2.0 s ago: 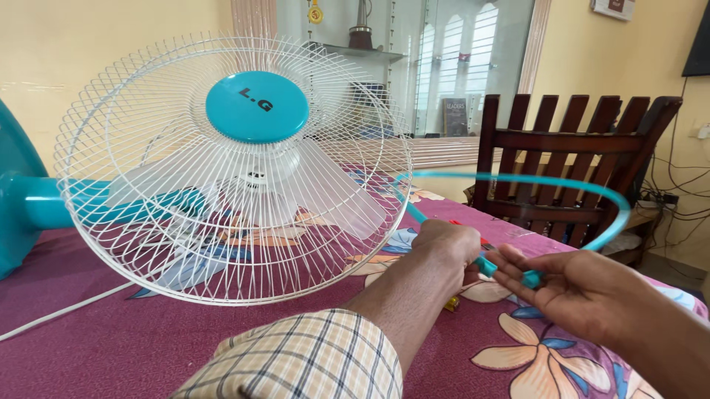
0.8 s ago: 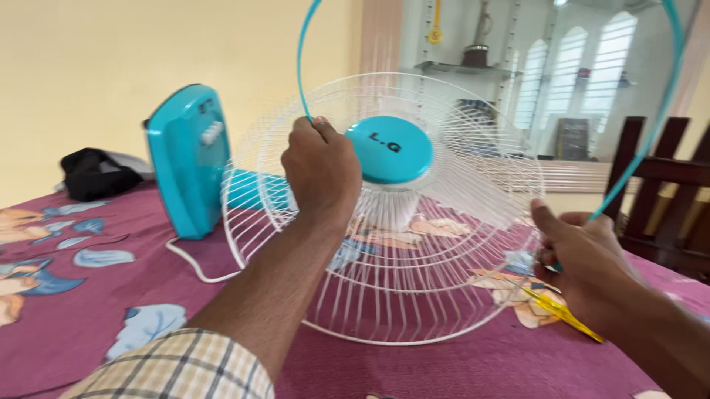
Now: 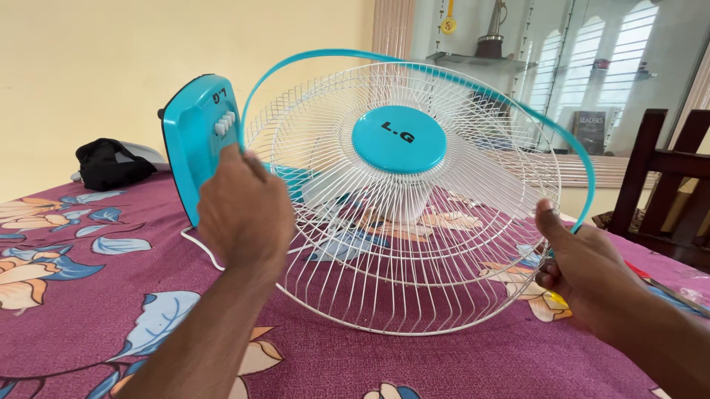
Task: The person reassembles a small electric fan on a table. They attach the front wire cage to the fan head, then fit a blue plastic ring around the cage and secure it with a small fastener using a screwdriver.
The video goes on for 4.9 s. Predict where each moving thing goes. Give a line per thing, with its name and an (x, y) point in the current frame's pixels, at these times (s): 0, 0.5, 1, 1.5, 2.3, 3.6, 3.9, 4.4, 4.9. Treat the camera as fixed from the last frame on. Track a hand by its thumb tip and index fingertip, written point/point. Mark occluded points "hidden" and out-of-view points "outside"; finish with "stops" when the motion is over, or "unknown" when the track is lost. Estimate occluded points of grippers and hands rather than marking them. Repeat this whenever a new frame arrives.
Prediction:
blue plastic ring: (416, 65) (418, 32) (415, 80) (426, 10) (419, 39) (528, 79) (525, 77) (444, 56) (497, 59)
white front wire cage with blue cap: (399, 180) (396, 178) (405, 177) (408, 175) (415, 155) stops
left hand: (249, 159)/(252, 168) (223, 191)/(234, 189) (227, 186)/(245, 190) (230, 184)/(246, 182) (251, 159)/(251, 155) (250, 165)/(260, 161) (248, 168)/(266, 163) (255, 176)/(274, 173) (257, 182)/(267, 176)
right hand: (549, 205)/(548, 247) (562, 233)/(548, 237) (563, 239)/(556, 226) (567, 227)/(552, 227) (563, 196)/(550, 202) (557, 203)/(556, 190) (557, 206)/(548, 194) (558, 204)/(552, 203) (560, 207)/(550, 200)

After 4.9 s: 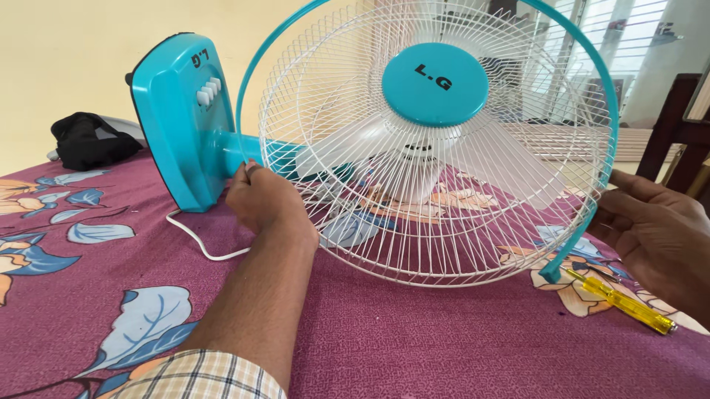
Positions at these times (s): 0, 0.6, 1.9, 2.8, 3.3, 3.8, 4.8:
blue plastic ring: (544, 9) (452, 14) outside (452, 30) (447, 18) (457, 10) (462, 36)
white front wire cage with blue cap: (435, 133) (435, 136) (438, 140) (428, 127) (427, 120) stops
left hand: (248, 167)/(260, 159) (249, 166)/(262, 152) (242, 171)/(257, 161) (253, 162)/(250, 151) (258, 161)/(261, 149) (259, 153)/(260, 142) (262, 160)/(254, 146)
right hand: (604, 193)/(589, 184) (602, 198)/(588, 181) (599, 201)/(605, 187) (594, 192)/(599, 184) (596, 186)/(593, 181) (597, 179)/(596, 156) (594, 165)/(583, 168)

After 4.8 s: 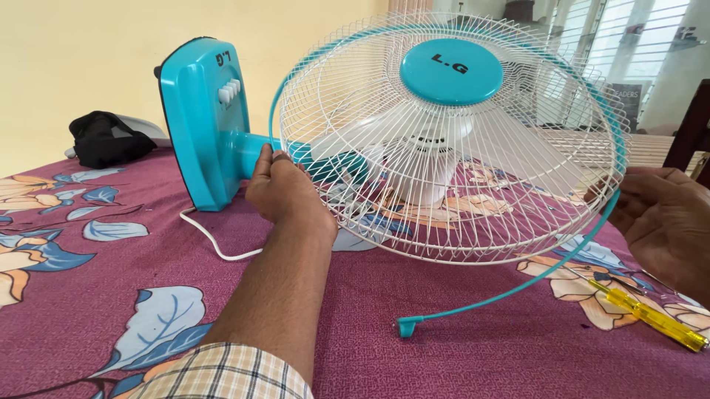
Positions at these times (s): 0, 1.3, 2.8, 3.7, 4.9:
blue plastic ring: (488, 37) (498, 45) (534, 66) stops
white front wire cage with blue cap: (451, 120) (447, 119) (442, 97) (438, 99) (437, 94)
blue table fan body: (300, 158) (299, 158) (255, 157) (256, 153) (254, 148)
left hand: (280, 158)/(272, 144) (282, 163)/(276, 148) (283, 131)/(289, 130) (279, 132)/(287, 131) (281, 132)/(293, 135)
right hand: (620, 172)/(608, 174) (619, 178)/(618, 155) (618, 143)/(617, 135) (613, 136)/(614, 136) (615, 131)/(610, 134)

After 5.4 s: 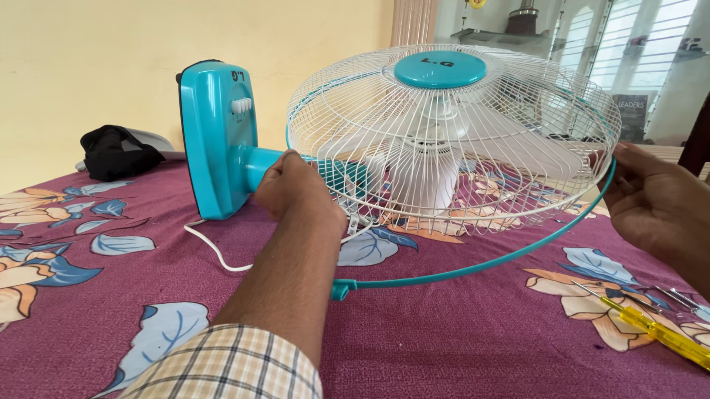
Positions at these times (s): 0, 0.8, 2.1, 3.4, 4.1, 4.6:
blue plastic ring: (544, 84) (542, 84) (499, 94) (504, 89) stops
left hand: (292, 153)/(299, 151) (294, 157)/(298, 153) (312, 141)/(307, 143) stops
right hand: (624, 144)/(618, 148) (624, 148)/(617, 152) (609, 121)/(605, 130) (617, 123)/(607, 133) (616, 128)/(605, 138) (617, 131)/(604, 141)

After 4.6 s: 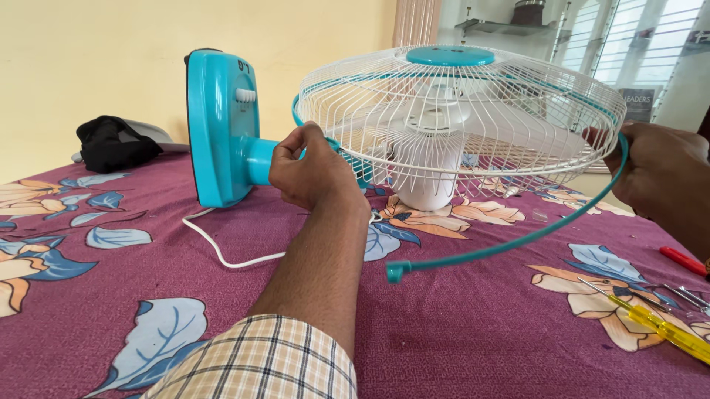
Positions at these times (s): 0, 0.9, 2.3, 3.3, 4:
blue plastic ring: (516, 80) (524, 75) (531, 105) (523, 58) (541, 76)
white front wire cage with blue cap: (454, 95) (452, 97) (455, 102) stops
left hand: (314, 125)/(312, 131) (312, 129)/(317, 134) (341, 156)/(339, 168) (314, 156)/(313, 146) (304, 145)/(301, 146)
right hand: (629, 126)/(615, 136) (631, 119)/(619, 125) (625, 135)/(614, 144) (637, 140)/(624, 142) (624, 143)/(607, 144)

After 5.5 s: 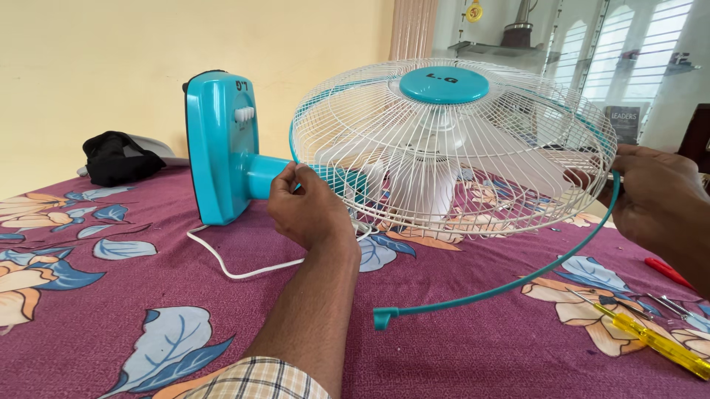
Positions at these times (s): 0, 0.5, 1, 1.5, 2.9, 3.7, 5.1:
right hand: (611, 156)/(595, 156) (608, 153)/(592, 164) (608, 153)/(590, 156) (609, 156)/(592, 160) (614, 155)/(591, 161) (615, 155)/(595, 160) (620, 175)/(602, 179)

